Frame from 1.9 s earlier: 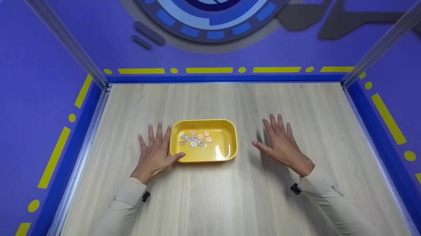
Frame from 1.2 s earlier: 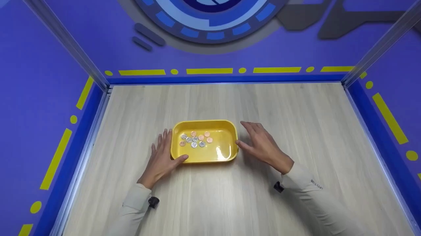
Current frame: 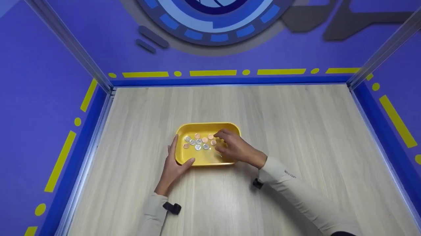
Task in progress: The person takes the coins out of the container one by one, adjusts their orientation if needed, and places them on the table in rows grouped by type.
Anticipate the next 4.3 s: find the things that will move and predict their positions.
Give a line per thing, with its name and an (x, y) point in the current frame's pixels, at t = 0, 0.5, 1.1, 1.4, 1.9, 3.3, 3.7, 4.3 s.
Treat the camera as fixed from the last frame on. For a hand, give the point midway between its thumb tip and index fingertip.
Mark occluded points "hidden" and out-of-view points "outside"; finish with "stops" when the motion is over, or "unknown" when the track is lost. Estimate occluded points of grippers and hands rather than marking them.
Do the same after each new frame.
copper coin: (213, 142) (213, 142) (212, 142) (212, 142) (214, 140) (241, 135) (247, 137) (249, 137)
right hand: (217, 145) (218, 145) (216, 144) (216, 144) (216, 143) (244, 138) (249, 139) (252, 139)

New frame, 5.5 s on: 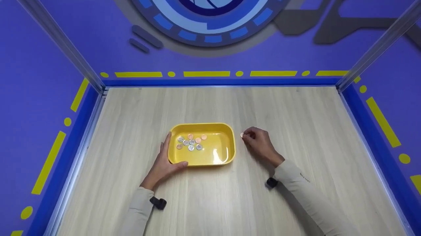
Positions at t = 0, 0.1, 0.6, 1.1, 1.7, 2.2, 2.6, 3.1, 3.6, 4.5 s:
right hand: (245, 138) (245, 138) (239, 134) (220, 137) (207, 144) (206, 147) (202, 148) (202, 149) (203, 150) (212, 149)

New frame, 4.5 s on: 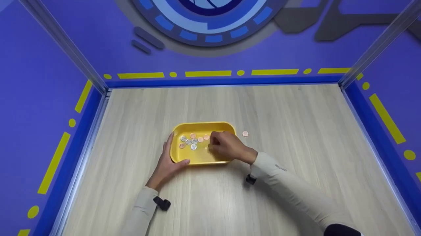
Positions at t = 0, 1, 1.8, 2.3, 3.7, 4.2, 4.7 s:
silver coin: hidden (234, 136) (245, 139) (245, 140) hidden hidden hidden
right hand: (214, 148) (236, 138) (248, 141) (248, 142) (244, 136) (229, 137) (220, 138)

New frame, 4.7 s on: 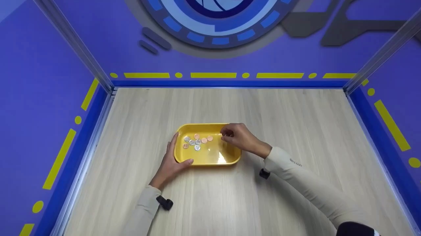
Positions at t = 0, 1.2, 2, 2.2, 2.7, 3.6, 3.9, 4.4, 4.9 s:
copper coin: (210, 138) (210, 138) (210, 142) (211, 143) (215, 145) (237, 136) (246, 135) (253, 137) (255, 136)
right hand: (224, 139) (216, 144) (213, 145) (214, 146) (217, 147) (238, 138) (248, 137) (253, 139) (256, 138)

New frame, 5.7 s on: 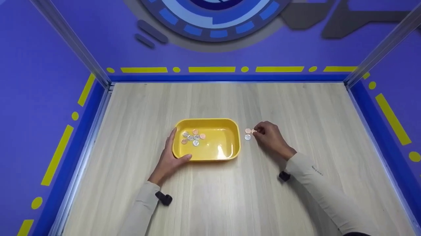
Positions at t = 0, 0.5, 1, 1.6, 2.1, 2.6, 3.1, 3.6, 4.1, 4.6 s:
right hand: (256, 134) (253, 130) (237, 127) (225, 128) (217, 128) (210, 132) (207, 136) (205, 139) (207, 142) (209, 143)

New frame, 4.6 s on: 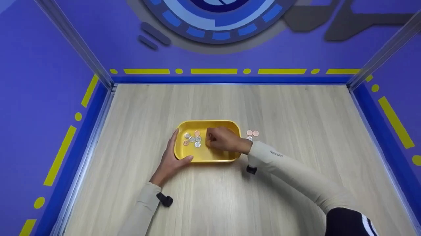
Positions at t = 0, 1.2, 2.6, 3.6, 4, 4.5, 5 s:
copper coin: (209, 142) (231, 134) (261, 134) stops
right hand: (211, 144) (232, 137) (264, 136) stops

